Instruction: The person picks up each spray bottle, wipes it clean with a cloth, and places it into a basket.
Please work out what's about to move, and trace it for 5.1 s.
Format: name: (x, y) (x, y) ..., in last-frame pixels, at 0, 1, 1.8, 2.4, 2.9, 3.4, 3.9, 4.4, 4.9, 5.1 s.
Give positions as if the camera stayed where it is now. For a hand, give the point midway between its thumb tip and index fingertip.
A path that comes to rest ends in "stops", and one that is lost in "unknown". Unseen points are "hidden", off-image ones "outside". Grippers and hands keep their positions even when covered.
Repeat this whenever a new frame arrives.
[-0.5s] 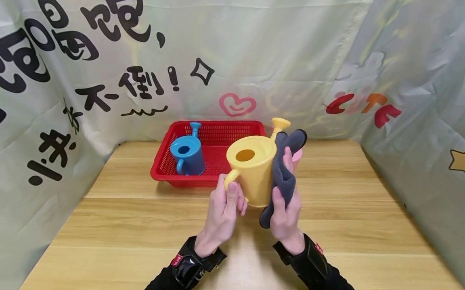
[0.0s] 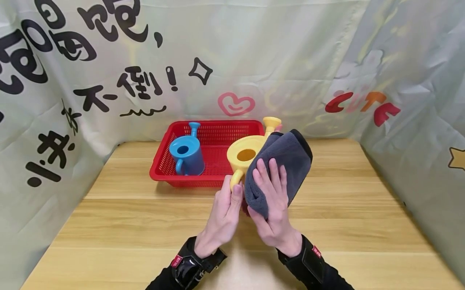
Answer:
yellow watering can: (246, 160) (250, 167) (266, 174) (263, 172) (259, 171) stops
dark gray cloth: (283, 165) (289, 163) (298, 173) (294, 173) (290, 173) stops
left hand: (248, 189) (266, 201) (268, 208) (266, 204) (264, 204) (261, 203) (257, 198) (255, 196) stops
right hand: (257, 188) (273, 181) (310, 156) (300, 167) (292, 171) (293, 168) (300, 165) (300, 164) (297, 164) (296, 164)

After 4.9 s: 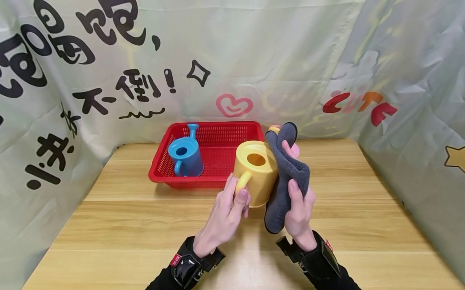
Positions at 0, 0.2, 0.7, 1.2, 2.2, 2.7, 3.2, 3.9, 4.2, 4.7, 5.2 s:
yellow watering can: (256, 171) (256, 171) (255, 172) (251, 171) (250, 169) (244, 165) (241, 163) (239, 162) (237, 161) (238, 164) (235, 156)
dark gray cloth: (286, 176) (285, 176) (283, 177) (278, 176) (283, 178) (280, 182) (278, 185) (273, 188) stops
left hand: (253, 194) (252, 194) (252, 193) (250, 192) (245, 189) (235, 185) (233, 182) (232, 180) (233, 179) (236, 179) (230, 176)
right hand: (293, 164) (292, 164) (290, 165) (282, 169) (293, 164) (295, 163) (291, 164) (279, 165) (273, 167) (270, 170) (280, 167)

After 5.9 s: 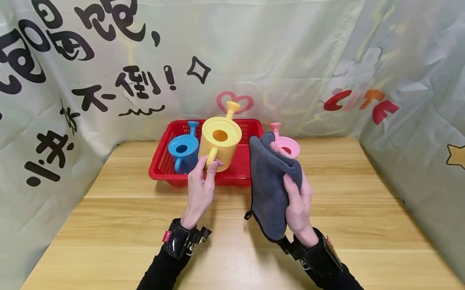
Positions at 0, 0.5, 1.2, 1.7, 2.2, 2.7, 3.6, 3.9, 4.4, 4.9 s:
yellow watering can: (220, 142) (215, 141) (199, 113) (211, 113) (216, 122) (215, 140) stops
dark gray cloth: (272, 184) (272, 184) (278, 180) (305, 172) (318, 169) (324, 168) (328, 166) (334, 165) (341, 164) (348, 163)
pink watering can: (289, 148) (289, 148) (289, 148) (289, 148) (289, 148) (289, 148) (289, 148) (289, 148) (286, 148) (297, 139)
left hand: (223, 162) (217, 158) (196, 135) (194, 120) (204, 122) (209, 132) (249, 128) (290, 173) (298, 173) (300, 168)
right hand: (288, 162) (288, 161) (297, 156) (329, 148) (349, 146) (356, 145) (362, 143) (369, 142) unknown

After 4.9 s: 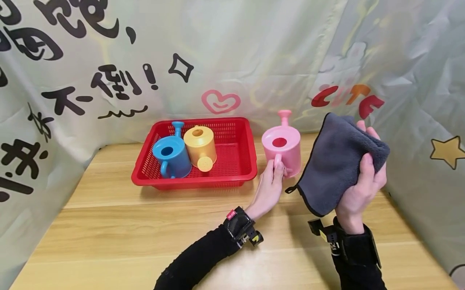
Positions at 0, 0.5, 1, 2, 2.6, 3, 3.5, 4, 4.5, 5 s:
dark gray cloth: (336, 163) (303, 160) (287, 158) (287, 158) (297, 164) (288, 158) (283, 162) (281, 168) (282, 166) (289, 179)
pink watering can: (282, 149) (275, 153) (257, 157) (256, 160) (262, 163) (256, 162) (246, 161) (242, 163) (242, 159) (234, 158)
left hand: (289, 168) (281, 185) (268, 194) (270, 201) (275, 206) (272, 204) (260, 200) (259, 200) (259, 199) (250, 202)
right hand: (373, 141) (313, 148) (283, 171) (283, 176) (304, 159) (287, 173) (282, 174) (283, 168) (284, 167) (302, 151)

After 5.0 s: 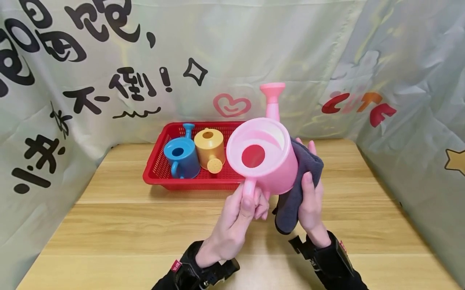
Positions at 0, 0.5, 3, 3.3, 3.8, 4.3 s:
dark gray cloth: (299, 184) (300, 205) (304, 172) (296, 162) (285, 161) (299, 164)
pink watering can: (262, 155) (271, 161) (270, 202) (278, 212) (277, 213) (271, 203)
left hand: (262, 204) (241, 183) (249, 175) (258, 180) (257, 182) (251, 174)
right hand: (313, 156) (319, 151) (311, 159) (308, 156) (300, 159) (308, 160)

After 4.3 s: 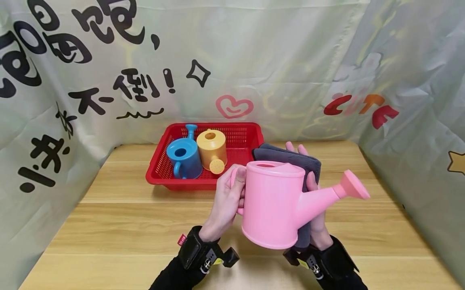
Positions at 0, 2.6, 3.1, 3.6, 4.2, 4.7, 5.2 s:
dark gray cloth: (302, 165) hidden (301, 171) (306, 180) (307, 180) hidden hidden
pink watering can: (273, 204) (274, 214) (272, 209) (269, 205) (270, 205) (267, 201) (262, 192)
left hand: (253, 174) (257, 181) (255, 177) (252, 176) (251, 175) (249, 172) (240, 168)

